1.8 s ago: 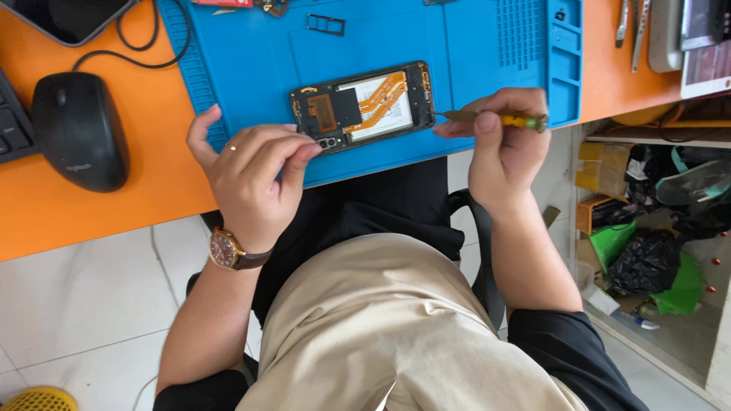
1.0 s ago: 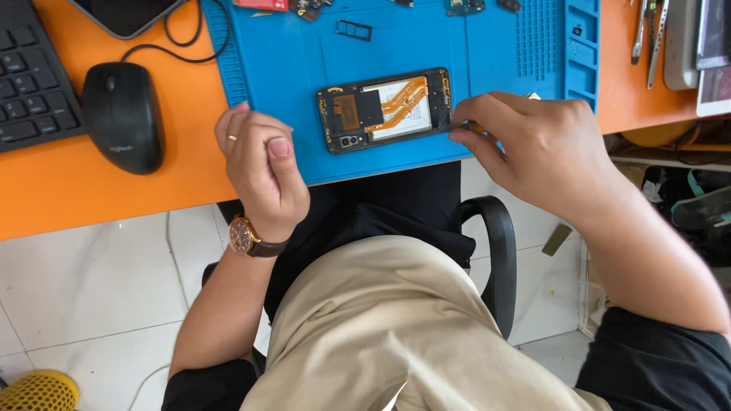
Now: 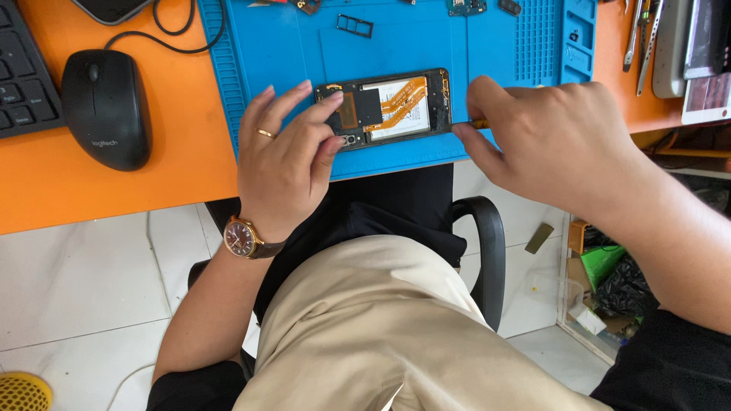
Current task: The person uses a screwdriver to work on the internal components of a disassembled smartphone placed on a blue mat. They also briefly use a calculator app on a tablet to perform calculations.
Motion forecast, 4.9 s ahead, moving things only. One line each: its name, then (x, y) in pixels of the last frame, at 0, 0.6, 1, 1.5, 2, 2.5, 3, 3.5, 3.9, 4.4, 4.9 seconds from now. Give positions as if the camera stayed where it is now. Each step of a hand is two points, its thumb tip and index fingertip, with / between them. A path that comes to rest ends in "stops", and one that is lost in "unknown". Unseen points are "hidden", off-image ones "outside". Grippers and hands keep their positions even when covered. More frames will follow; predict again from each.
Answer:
yellow precision screwdriver: (480, 123) (497, 103) (496, 103) (496, 104) (496, 105) (479, 106) (460, 102) (463, 102) (485, 101) (415, 141) (411, 141)
left hand: (341, 134)/(327, 135) (349, 132)/(330, 139) (349, 131)/(332, 137) (348, 132)/(331, 139) (349, 131)/(331, 139) (347, 132)/(330, 137) (347, 131)/(330, 136) (345, 132)/(328, 138) (345, 130)/(331, 130) (356, 147)/(350, 143) (363, 149)/(345, 145)
right hand: (462, 124)/(493, 112) (490, 99)/(491, 99) (486, 99)/(490, 96) (486, 102)/(488, 100) (483, 100)/(491, 104) (477, 108)/(466, 91) (459, 88)/(525, 105) (470, 89)/(513, 86) (476, 105)/(491, 100) (410, 149)/(405, 132) (401, 147)/(401, 133)

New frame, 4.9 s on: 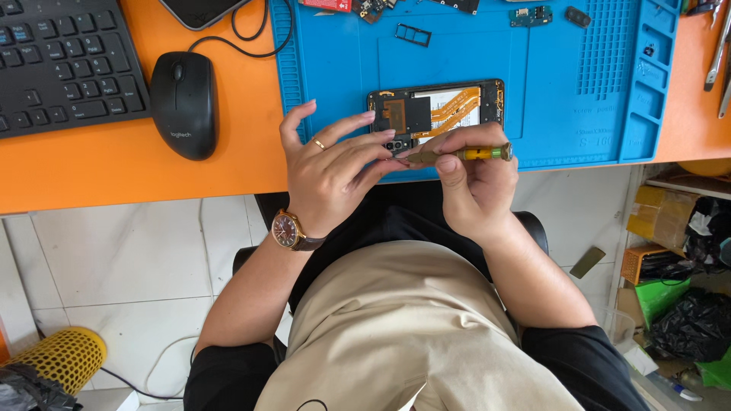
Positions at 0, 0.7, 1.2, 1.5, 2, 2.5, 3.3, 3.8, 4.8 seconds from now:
yellow precision screwdriver: (455, 155) (453, 154) (471, 148) (593, 137) (554, 143) (524, 136) (503, 143) (486, 149) (455, 160)
right hand: (444, 161)/(445, 146) (443, 159)/(445, 147) (463, 156)/(465, 140) (594, 132)/(582, 124) (529, 138)/(530, 138) (529, 141)/(554, 123) (503, 141)/(560, 145) (489, 153)/(485, 139) (440, 159)/(446, 152)

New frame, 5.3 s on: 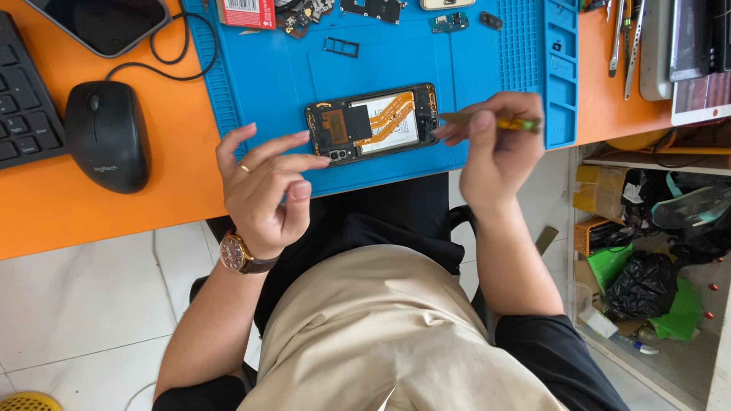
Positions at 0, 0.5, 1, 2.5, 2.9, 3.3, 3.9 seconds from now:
yellow precision screwdriver: (491, 120) (483, 110) (399, 140) (506, 86) (501, 90) (489, 108) (482, 109)
left hand: (298, 183)/(304, 190) (299, 166)/(299, 159) (281, 149)/(289, 143) (332, 139)/(333, 136) (330, 71)/(338, 64) (409, 122)/(406, 104) (409, 105)/(426, 89)
right hand: (484, 113)/(487, 112) (479, 103)/(475, 100) (387, 133)/(388, 133) (506, 75)/(503, 76) (495, 81)/(486, 81) (483, 102)/(466, 104) (480, 110)/(468, 100)

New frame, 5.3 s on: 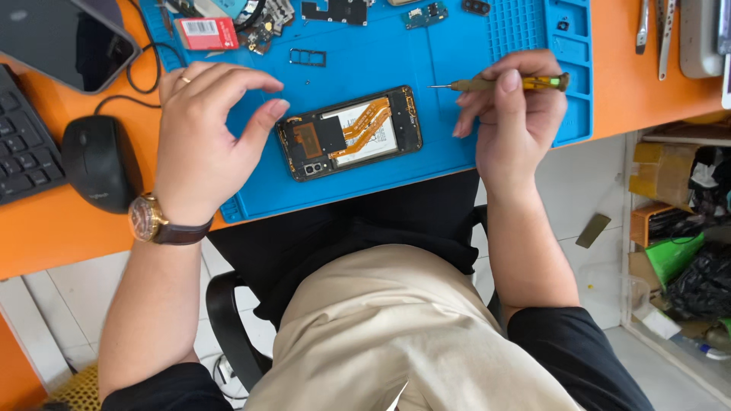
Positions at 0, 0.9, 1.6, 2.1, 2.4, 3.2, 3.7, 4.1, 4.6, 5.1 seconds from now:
yellow precision screwdriver: (500, 85) (512, 101) (509, 101) (511, 103) (512, 103) (532, 98) (503, 95) (495, 100) (501, 99) (492, 101)
disassembled smartphone with orange flex cables: (349, 134) (349, 134) (361, 142) (217, 86) (194, 83) (350, 128) (340, 137) stops
left hand: (287, 101)/(278, 95) (320, 186)/(289, 121) (295, 155)/(299, 128) (103, 91)/(3, 29) outside (384, 135)/(388, 106) (309, 179)/(279, 140) (272, 138)/(167, 68) (161, 44)/outside outside
right hand: (509, 74)/(494, 77) (517, 89)/(504, 95) (515, 91)/(497, 92) (517, 93)/(496, 93) (517, 96)/(497, 95) (540, 87)/(527, 93) (505, 86)/(499, 88) (496, 93)/(494, 91) (502, 93)/(500, 93) (490, 89)/(482, 94)

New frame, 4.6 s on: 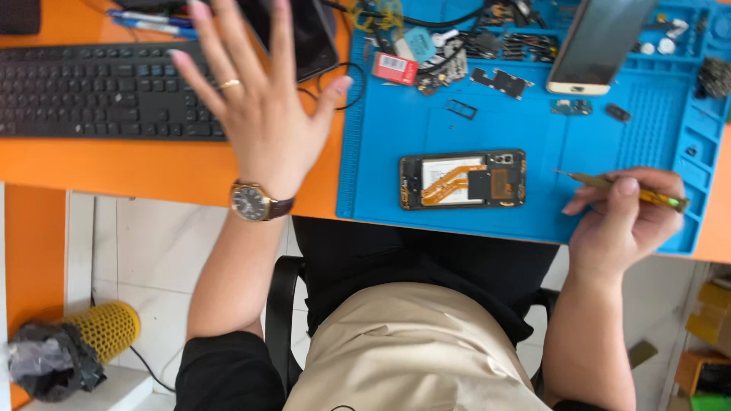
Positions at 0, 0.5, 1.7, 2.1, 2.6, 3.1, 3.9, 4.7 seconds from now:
left hand: (358, 67)/outside (349, 22)/outside (307, 90)/(231, 10) (307, 64)/(243, 1) (315, 70)/(247, 1) (322, 71)/(251, 2) (329, 105)/(296, 41) (346, 110)/(297, 41)
right hand: (627, 183)/(618, 182) (616, 177)/(602, 178) stops

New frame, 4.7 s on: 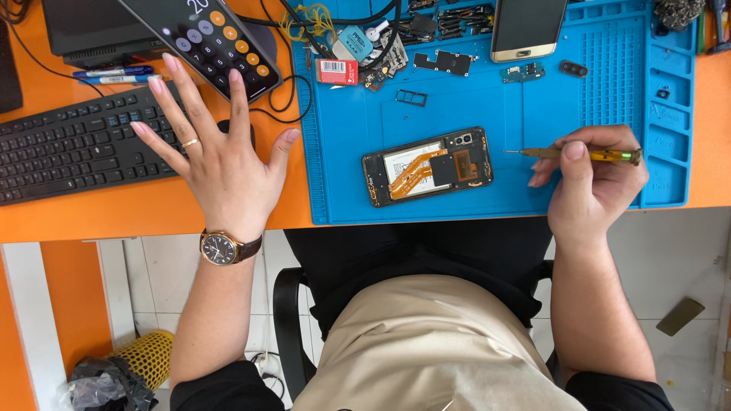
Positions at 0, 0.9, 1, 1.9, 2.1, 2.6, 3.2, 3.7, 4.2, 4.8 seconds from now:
left hand: (298, 120)/(235, 64) (292, 113)/(213, 69) (288, 114)/(207, 72) (302, 135)/(242, 81) (300, 131)/(241, 81) (300, 131)/(236, 81) (316, 121)/(259, 66) (265, 98)/(180, 42) (265, 101)/(187, 45) (290, 123)/(230, 73)

